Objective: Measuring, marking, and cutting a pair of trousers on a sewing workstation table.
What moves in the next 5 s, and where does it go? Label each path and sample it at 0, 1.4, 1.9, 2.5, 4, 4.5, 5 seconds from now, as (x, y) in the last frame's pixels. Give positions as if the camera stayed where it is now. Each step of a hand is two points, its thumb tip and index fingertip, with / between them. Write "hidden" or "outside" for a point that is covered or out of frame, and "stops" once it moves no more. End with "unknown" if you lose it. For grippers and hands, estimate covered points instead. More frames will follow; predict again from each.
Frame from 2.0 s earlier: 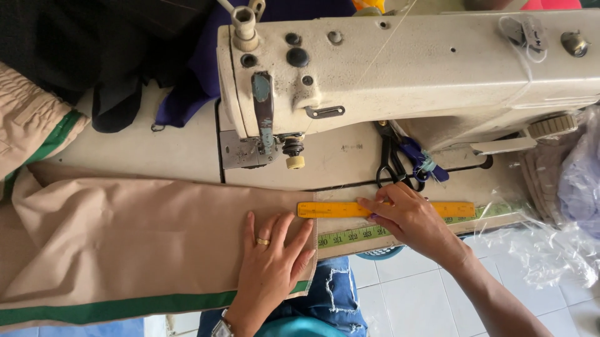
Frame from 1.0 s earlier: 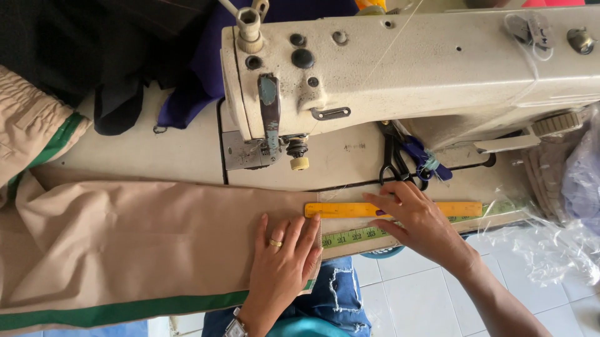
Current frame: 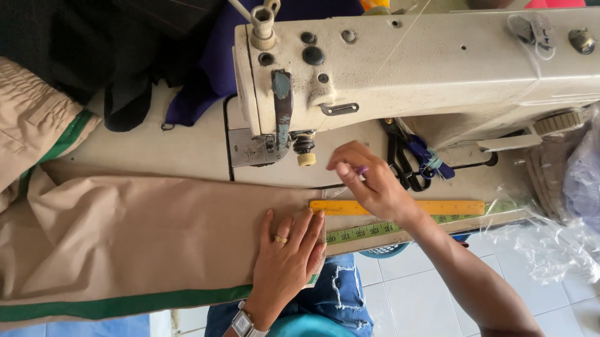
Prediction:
yellow ruler: (397, 207) (397, 207) (400, 206) (397, 208) (403, 220) (396, 222) (396, 222)
purple marking pen: (361, 170) (335, 189) (372, 214) (374, 221) (385, 236) (315, 208) (298, 217)
beige trousers with green stripe: (150, 240) (150, 240) (150, 241) (145, 214) stops
left hand: (324, 243)/(320, 213) (324, 243)/(322, 214) (282, 232)/(291, 207) (256, 186)/(252, 156) (313, 260)/(319, 237) stops
right hand: (340, 169)/(331, 172) (315, 194)/(325, 190) (372, 212)/(366, 200) (376, 217)/(364, 203) (376, 230)/(369, 217) (303, 226)/(311, 220) (292, 229)/(308, 227)

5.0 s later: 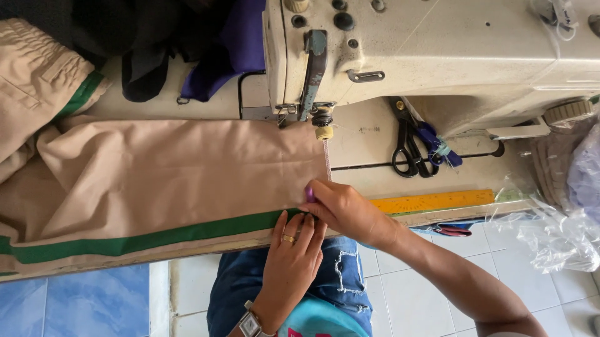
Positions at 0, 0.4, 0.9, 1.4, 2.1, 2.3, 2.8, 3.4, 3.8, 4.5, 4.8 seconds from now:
yellow ruler: (405, 203) (407, 204) (379, 220) (279, 255) (343, 218) (332, 225) (345, 217) (336, 221) (332, 223) (327, 220) (327, 220)
purple marking pen: (309, 194) (385, 200) (390, 235) (280, 210) (360, 185) (329, 182) (339, 189) (333, 190) (340, 272) (335, 296) (334, 296)
beige trousers with green stripe: (150, 185) (150, 185) (148, 190) (125, 206) (151, 200) (157, 197) (161, 196) (165, 196) stops
left hand: (319, 242)/(325, 216) (321, 242)/(327, 217) (265, 180)/(265, 148) (242, 197)/(244, 164) (283, 183)/(283, 151) (288, 181)/(286, 149) (290, 185)/(296, 154) (321, 175)/(322, 145) (321, 176)/(326, 150) stops
right hand: (303, 205)/(318, 204) (387, 204)/(382, 198) (394, 225)/(391, 223) (271, 213)/(275, 181) (351, 187)/(357, 162) (329, 187)/(331, 164) (336, 194)/(347, 166) (333, 193)/(337, 175) (323, 280)/(343, 236) (325, 295)/(341, 249) (325, 294)/(341, 249)

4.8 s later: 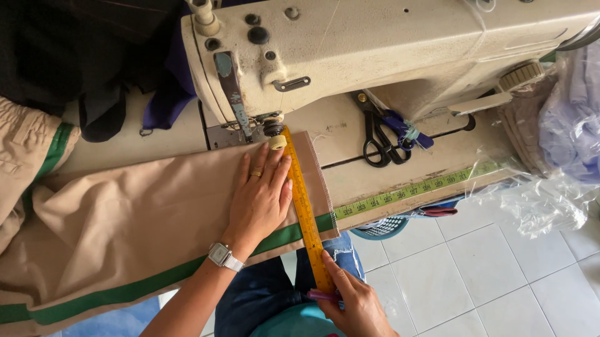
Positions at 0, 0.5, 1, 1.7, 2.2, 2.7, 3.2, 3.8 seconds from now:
yellow ruler: (307, 223) (309, 225) (311, 224) (311, 228) (311, 225) (321, 222) (346, 148) (344, 149)
purple marking pen: (324, 297) (325, 296) (398, 256) (316, 147) (339, 224) (360, 261) (344, 99) hidden
left hand: (288, 181)/(289, 155) (290, 181)/(291, 154) (310, 203)/(291, 153) (311, 205)/(289, 157) (311, 204)/(290, 157) (306, 194)/(288, 146) (305, 192)/(296, 152) (307, 199)/(298, 160)
right hand: (316, 297)/(324, 249) (314, 299)/(325, 250) (393, 242)/(374, 236) (299, 141)/(295, 134) (317, 220)/(315, 214) (344, 260)/(338, 259) (350, 110)/(346, 72) (403, 145)/(419, 127)

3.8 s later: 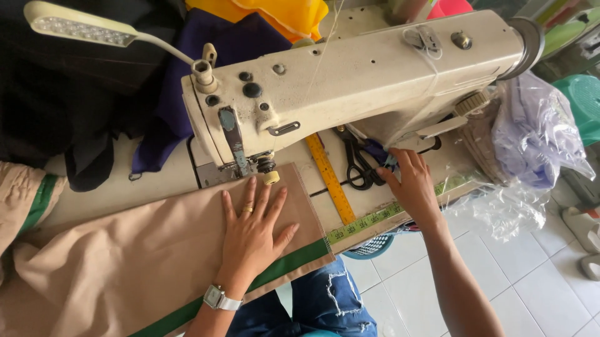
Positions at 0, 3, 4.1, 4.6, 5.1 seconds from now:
large black tailor's scissors: (354, 156) (361, 326) hidden hidden (348, 313)
left hand: (297, 226)/(285, 189) (295, 227)/(290, 196) (302, 244)/(293, 200) stops
right hand: (378, 167)/(390, 150) outside unknown

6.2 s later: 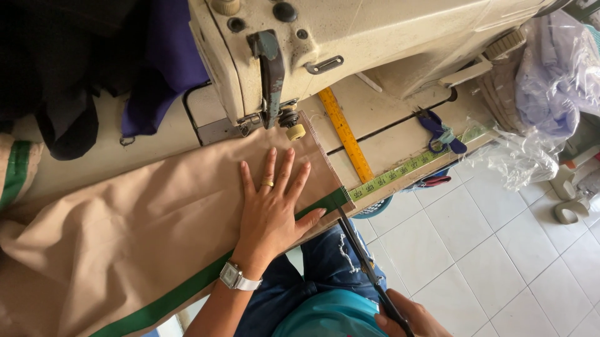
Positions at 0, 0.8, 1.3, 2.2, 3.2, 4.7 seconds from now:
large black tailor's scissors: (371, 271) (370, 268) (372, 270) (362, 258) (366, 261) (346, 228)
left hand: (326, 212)/(309, 162) (325, 212)/(308, 163) (325, 211)/(308, 161) (325, 213)/(307, 162) (323, 213)/(306, 163) (321, 212)/(291, 162)
right hand: (368, 310)/(371, 311) (377, 316)/(385, 325) (375, 303)/(375, 294) (371, 292)/(376, 279) (372, 306)/(377, 315) (351, 260)/(353, 270)

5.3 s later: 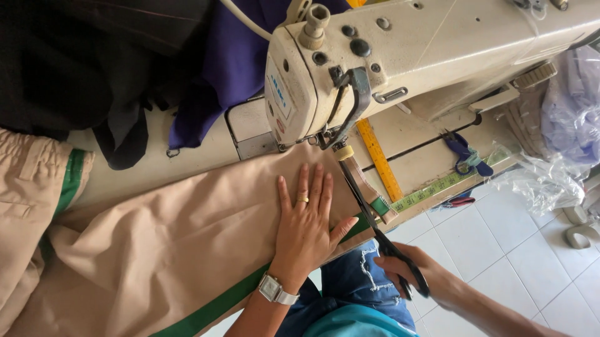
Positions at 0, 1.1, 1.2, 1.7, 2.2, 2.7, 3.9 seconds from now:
large black tailor's scissors: (375, 227) (369, 207) (370, 206) (420, 160) (407, 135) (407, 140) (407, 140)
beige trousers with green stripe: (171, 251) (171, 251) (171, 251) (171, 251) (171, 251) (171, 251) (152, 264)
narrow beige and green fabric strip: (367, 187) (367, 187) (367, 187) (373, 168) (384, 172) (439, 265) hidden
left hand: (358, 221)/(330, 174) (359, 222)/(333, 174) (359, 221)/(334, 175) (361, 217)/(343, 175) (372, 179)/(364, 159) (396, 260)/(392, 245) (329, 282)/(290, 247)
right hand: (376, 261)/(382, 275) (368, 237)/(380, 256) (368, 237)/(378, 255) (422, 194)/(441, 203) (419, 173)/(423, 153) (418, 260)/(412, 253) (365, 222)/(363, 205)

